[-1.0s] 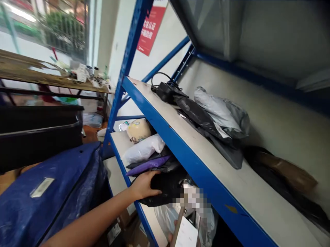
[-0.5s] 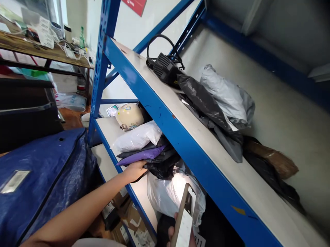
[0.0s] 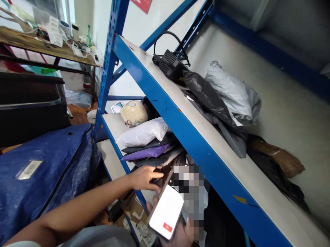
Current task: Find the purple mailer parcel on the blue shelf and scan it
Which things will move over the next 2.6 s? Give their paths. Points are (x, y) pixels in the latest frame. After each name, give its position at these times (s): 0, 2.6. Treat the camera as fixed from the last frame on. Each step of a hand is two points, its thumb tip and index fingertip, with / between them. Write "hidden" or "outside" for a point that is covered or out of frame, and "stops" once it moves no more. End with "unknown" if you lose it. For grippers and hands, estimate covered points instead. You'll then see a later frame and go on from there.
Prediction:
black plastic mailer parcel: (164, 169) (180, 184)
left hand: (157, 181)/(162, 175) (154, 167)/(155, 158)

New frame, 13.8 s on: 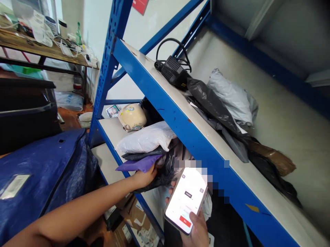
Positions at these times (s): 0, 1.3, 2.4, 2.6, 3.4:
smartphone: (186, 199) (137, 177) (139, 185) (130, 191) (160, 206)
purple mailer parcel: (140, 164) (134, 164) hidden hidden (145, 169)
black plastic mailer parcel: (164, 172) (183, 166) stops
left hand: (158, 168)/(163, 161) (128, 175)/(132, 177) unknown
right hand: (194, 208)/(186, 183) (155, 180)/(135, 166) (132, 205)/(144, 174) (124, 214)/(139, 178) (184, 233)/(156, 193)

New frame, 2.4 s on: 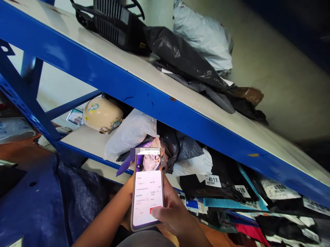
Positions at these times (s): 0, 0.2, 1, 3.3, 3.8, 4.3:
smartphone: (148, 188) (143, 200) (176, 192) hidden (147, 188) (142, 197)
purple mailer parcel: hidden hidden (146, 162) hidden hidden (174, 163)
right hand: (151, 214)/(148, 172) (147, 227)/(145, 180) (206, 205)/(167, 181) unknown

